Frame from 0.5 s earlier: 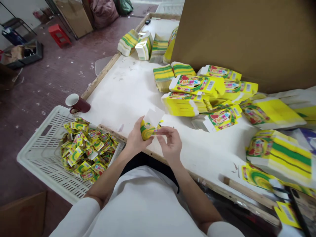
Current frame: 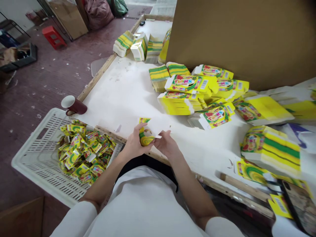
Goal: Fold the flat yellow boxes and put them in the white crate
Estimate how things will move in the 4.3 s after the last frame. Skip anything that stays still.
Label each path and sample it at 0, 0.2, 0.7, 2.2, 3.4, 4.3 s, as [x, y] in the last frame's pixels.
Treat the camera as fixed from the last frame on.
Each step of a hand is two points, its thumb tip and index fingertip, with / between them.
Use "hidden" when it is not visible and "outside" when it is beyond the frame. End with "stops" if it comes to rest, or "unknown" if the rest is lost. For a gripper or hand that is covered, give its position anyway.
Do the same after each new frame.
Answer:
yellow printed carton: [149, 136] [149, 136] [151, 135] [145, 129] hidden hidden
yellow printed carton: [145, 121] [145, 121] [145, 121] [145, 121] [149, 126] [143, 129]
left hand: [152, 142]/[147, 124] [152, 142]/[147, 125] [149, 141]/[149, 128] [141, 130]/[133, 122] [119, 133]/[109, 125] [138, 127]/[138, 123]
right hand: [164, 130]/[152, 131] [157, 131]/[154, 129] [155, 131]/[151, 132] [152, 135]/[148, 129] [154, 134]/[155, 123] [149, 133]/[146, 131]

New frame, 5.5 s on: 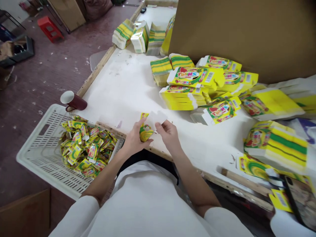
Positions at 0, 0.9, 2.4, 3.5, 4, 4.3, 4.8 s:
yellow printed carton: [154, 120] [154, 120] [150, 122] [141, 127] [143, 130] [143, 125] [144, 139]
left hand: [152, 139]/[145, 119] [146, 139]/[149, 124] [102, 130]/[89, 123] [138, 123]/[137, 119] [140, 125]/[141, 124] [133, 124]/[135, 118] [148, 151]/[150, 126]
right hand: [154, 123]/[155, 123] [142, 138]/[142, 124] [157, 128]/[157, 119] [146, 129]/[145, 127] [147, 131]/[146, 131] [155, 129]/[149, 126] [155, 131]/[147, 132]

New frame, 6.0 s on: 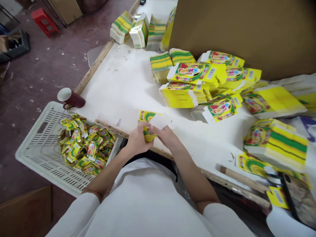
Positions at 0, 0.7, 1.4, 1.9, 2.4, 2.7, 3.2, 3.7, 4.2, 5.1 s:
yellow printed carton: [150, 132] [145, 128] [145, 128] [137, 128] hidden hidden hidden hidden hidden hidden
yellow printed carton: [148, 117] [148, 117] [148, 117] [148, 117] [149, 121] [127, 129] [137, 126] [141, 128] [142, 133] [143, 129]
left hand: [151, 140]/[148, 126] [145, 135]/[144, 123] [144, 135]/[145, 122] [133, 135]/[131, 122] [133, 131]/[124, 118] [125, 115]/[136, 117] [133, 121]/[137, 119] [149, 134]/[140, 115] [151, 139]/[144, 123] [147, 135]/[145, 121]
right hand: [150, 126]/[144, 119] [150, 132]/[146, 121] [149, 135]/[146, 129] [145, 132]/[149, 116] [154, 129]/[157, 119] [138, 147]/[140, 131] [151, 129]/[148, 127] [154, 131]/[158, 123] [161, 124]/[149, 127] [154, 128]/[155, 115]

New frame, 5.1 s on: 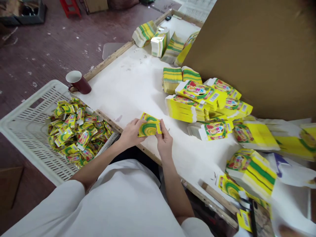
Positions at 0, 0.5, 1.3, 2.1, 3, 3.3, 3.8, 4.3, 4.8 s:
yellow printed carton: [154, 120] [154, 120] [154, 120] [154, 120] [139, 120] [138, 123] [147, 124] [149, 128] [150, 134]
left hand: [145, 136]/[146, 123] [145, 135]/[148, 122] [144, 126]/[141, 120] unknown
right hand: [154, 131]/[158, 119] [150, 135]/[149, 128] [150, 137]/[146, 132] [154, 129]/[161, 118] [137, 139]/[144, 124] [139, 135]/[142, 126] [152, 127]/[149, 128] [157, 131]/[154, 126] [158, 126]/[154, 131]

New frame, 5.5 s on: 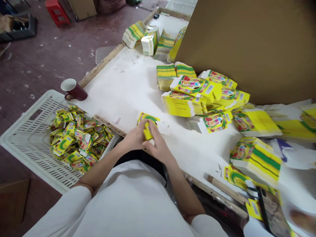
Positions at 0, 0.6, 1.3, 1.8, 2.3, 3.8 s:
yellow printed carton: [148, 118] [148, 118] [148, 118] [149, 122] [135, 119] [149, 125]
left hand: [147, 142]/[152, 123] [145, 137]/[146, 123] [147, 136]/[147, 122] [96, 127]/[84, 119] [137, 113]/[142, 112] [154, 134]/[148, 116]
right hand: [144, 137]/[147, 121] [152, 137]/[148, 130] [151, 131]/[156, 116] [154, 131]/[155, 122] [139, 141]/[143, 124] [158, 129]/[152, 121]

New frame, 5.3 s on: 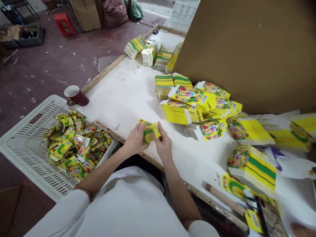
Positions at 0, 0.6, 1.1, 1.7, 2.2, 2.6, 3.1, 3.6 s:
yellow printed carton: [151, 132] [148, 135] [150, 129] [99, 123] [59, 131] stops
yellow printed carton: [144, 122] [144, 122] [144, 122] [144, 122] [141, 128] [140, 124] [144, 138] [149, 132]
left hand: [148, 142]/[148, 126] [144, 143]/[149, 129] [146, 136]/[142, 120] [92, 122]/[87, 117] [140, 134]/[137, 122] [134, 122]/[143, 122] [143, 134]/[141, 116] [147, 143]/[148, 125]
right hand: [153, 134]/[158, 121] [153, 141]/[149, 135] [153, 136]/[151, 131] [152, 135]/[157, 124] [145, 141]/[152, 130] [141, 140]/[145, 130] [158, 135]/[150, 134] [155, 132]/[159, 126]

